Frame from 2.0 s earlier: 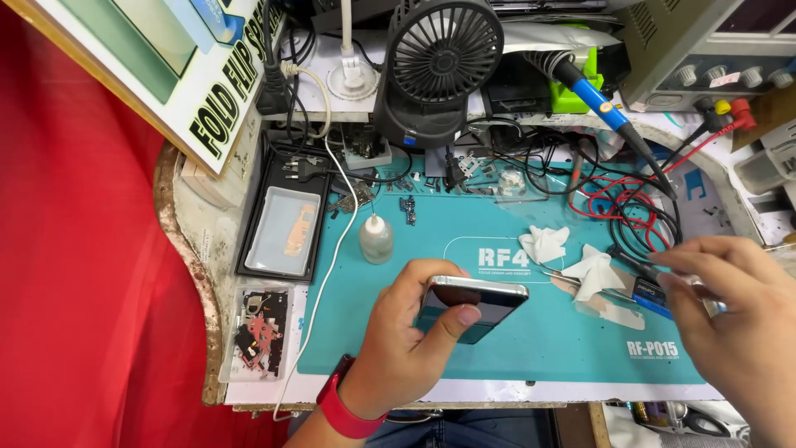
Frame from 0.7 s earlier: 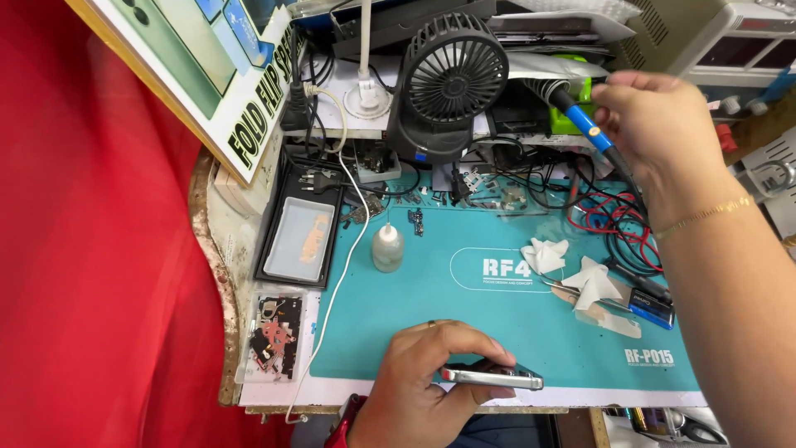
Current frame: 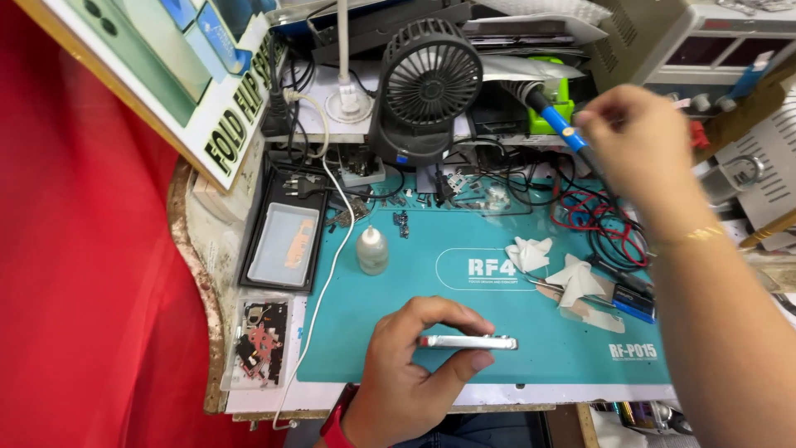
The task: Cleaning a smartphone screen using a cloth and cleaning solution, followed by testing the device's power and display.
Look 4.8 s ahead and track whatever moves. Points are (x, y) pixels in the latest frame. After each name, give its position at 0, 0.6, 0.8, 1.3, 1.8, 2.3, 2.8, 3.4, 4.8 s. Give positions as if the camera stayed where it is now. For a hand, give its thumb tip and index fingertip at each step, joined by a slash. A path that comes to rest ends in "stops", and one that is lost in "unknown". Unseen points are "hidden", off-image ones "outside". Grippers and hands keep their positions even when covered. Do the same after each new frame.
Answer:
foldable smartphone: (469, 342) (454, 293) (452, 291) (453, 290) (460, 295) (461, 348) (479, 374) (467, 340) (469, 310)
left hand: (490, 349)/(475, 324) (475, 312)/(468, 270) (485, 307)/(470, 256) (494, 296)/(476, 257) (487, 300)/(474, 285) (501, 360)/(464, 316) (503, 387)/(476, 368) (463, 342)/(440, 311) (453, 303)/(460, 286)
right hand: (581, 119)/(582, 122) (518, 266)/(465, 220) (531, 259)/(447, 234) (539, 259)/(441, 232) (491, 277)/(456, 228) (503, 357)/(498, 345) (493, 361)/(514, 377) (628, 68)/(630, 55) (646, 90)/(655, 86)

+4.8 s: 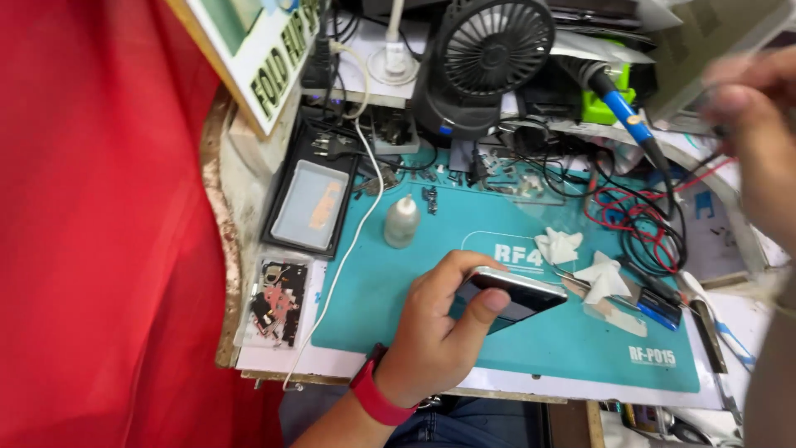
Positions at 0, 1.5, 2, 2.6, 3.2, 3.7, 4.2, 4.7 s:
foldable smartphone: (512, 300) (506, 294) (504, 301) (513, 310) (532, 324) (554, 329) (521, 291) (483, 312)
left hand: (499, 291)/(501, 274) (493, 281)/(502, 280) (492, 299)/(505, 275) (495, 304)/(479, 293) (552, 341)/(529, 288) (569, 382)/(539, 282) (497, 306)/(509, 284) (475, 319)/(491, 305)
right hand: (727, 90)/(737, 86) (514, 232)/(499, 177) (511, 267)/(519, 277) (500, 278)/(540, 276) (608, 311)/(578, 298) (628, 324)/(599, 305) (640, 291)/(630, 276) (613, 297)/(609, 271)

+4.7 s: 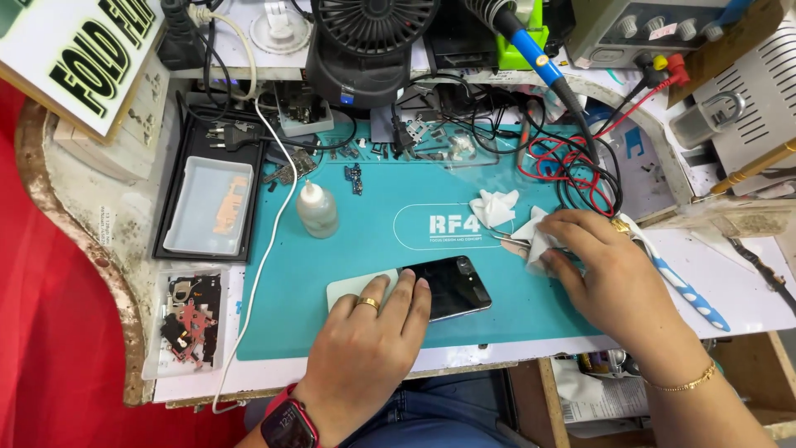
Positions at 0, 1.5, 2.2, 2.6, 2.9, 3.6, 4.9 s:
white cleaning cloth: (536, 236) (497, 409) (540, 345) (572, 317) (546, 320) (543, 327) (426, 276)
small needle-tip squeeze bottle: (316, 210) (316, 210) (316, 210) (364, 223) (450, 302) (442, 300) (325, 223)
left hand: (405, 303)/(421, 285) (477, 380)/(468, 377) (379, 327)/(388, 306) (364, 239)/(361, 195) (434, 307)/(464, 273) (441, 298)/(464, 273) (339, 232)/(313, 203)
right hand: (549, 254)/(543, 228) outside/(491, 407) (537, 346)/(533, 344) (569, 329)/(558, 301) (550, 331)/(526, 309) (547, 338)/(525, 312) (447, 297)/(417, 261)

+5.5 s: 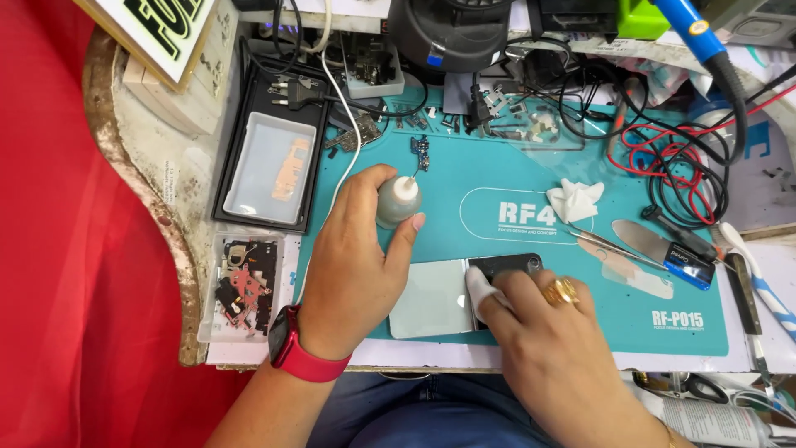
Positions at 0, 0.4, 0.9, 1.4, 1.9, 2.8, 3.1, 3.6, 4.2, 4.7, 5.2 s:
white cleaning cloth: (480, 287) (542, 330) (516, 344) (531, 349) (491, 342) (550, 345) (556, 345) (544, 351) (482, 344) (462, 344) (430, 353)
left hand: (416, 216)/(395, 177) (422, 227)/(389, 167) (452, 312)/(447, 271) (449, 314)/(449, 273) (448, 315)/(446, 267) (480, 347)/(513, 315) (480, 347)/(515, 315) (474, 347)/(514, 312) (446, 310)/(486, 259) (436, 301)/(479, 250) (430, 301)/(475, 251)
right hand: (504, 321)/(472, 275) (563, 353)/(532, 309) (539, 360)/(508, 325) (562, 372)/(524, 330) (525, 366)/(488, 338) (563, 368)/(547, 329) (570, 372)/(553, 327) (559, 383)/(545, 337) (512, 364)/(477, 339) (505, 365)/(475, 350) (472, 364)/(458, 354)

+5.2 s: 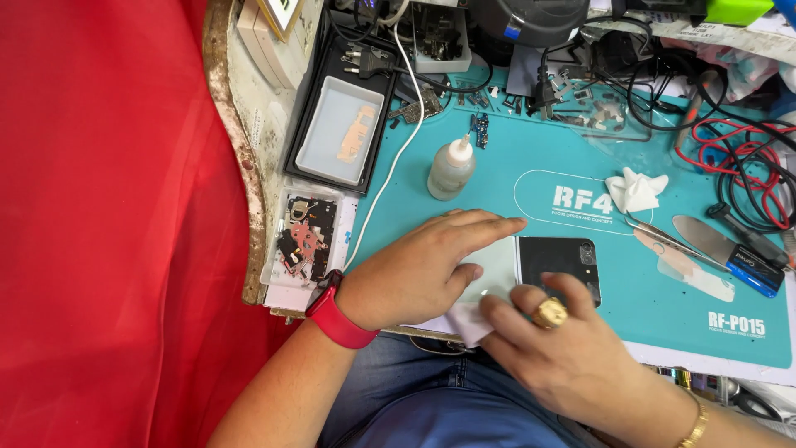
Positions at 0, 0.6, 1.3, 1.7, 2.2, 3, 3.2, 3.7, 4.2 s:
foldable smartphone: (517, 269) (519, 269) (519, 265) (516, 268) (507, 269) (484, 278) (474, 276) (480, 275) (501, 277)
white cleaning cloth: (468, 322) (481, 321) (535, 288) (526, 274) (516, 250) (465, 254) (457, 242) (464, 246) (492, 245)
left hand: (475, 270)/(526, 224) (477, 271)/(525, 224) (475, 318)/(492, 275) (491, 317)/(493, 274) (490, 318)/(494, 272) (504, 329)/(487, 280) (504, 328)/(487, 280) (502, 329)/(487, 278) (495, 333)/(488, 279)
right hand: (510, 336)/(495, 326) (528, 334)/(516, 341) (569, 317)/(522, 284) (563, 300)/(526, 282) (549, 274)/(517, 262) (495, 272)/(491, 276) (481, 267)/(444, 237) (496, 266)/(471, 249) (522, 277)/(501, 265)

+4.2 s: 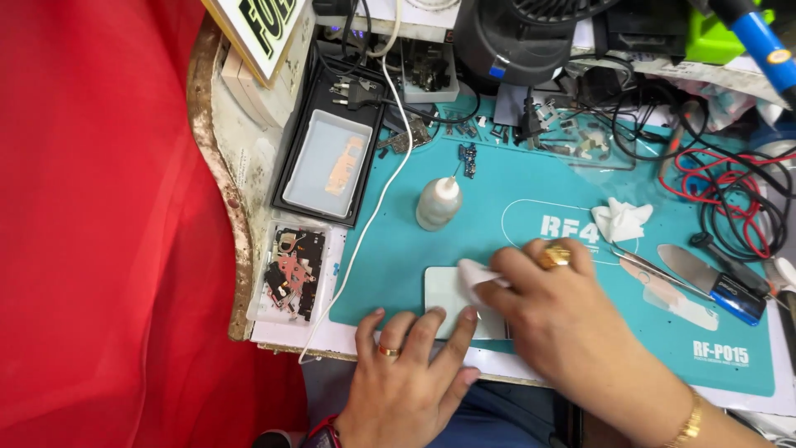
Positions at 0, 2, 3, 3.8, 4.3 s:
foldable smartphone: (485, 311) (575, 311) (639, 287) (575, 284) (545, 289)
white cleaning cloth: (476, 275) outside hidden (726, 314) (708, 326)
left hand: (479, 368)/(472, 313) (563, 327)/(559, 309) (596, 322)/(622, 308) (572, 303)/(568, 280) (541, 309)/(530, 288)
right hand: (506, 309)/(486, 296) outside (619, 321)/(628, 334) outside/(778, 283) (750, 386)/(714, 338)

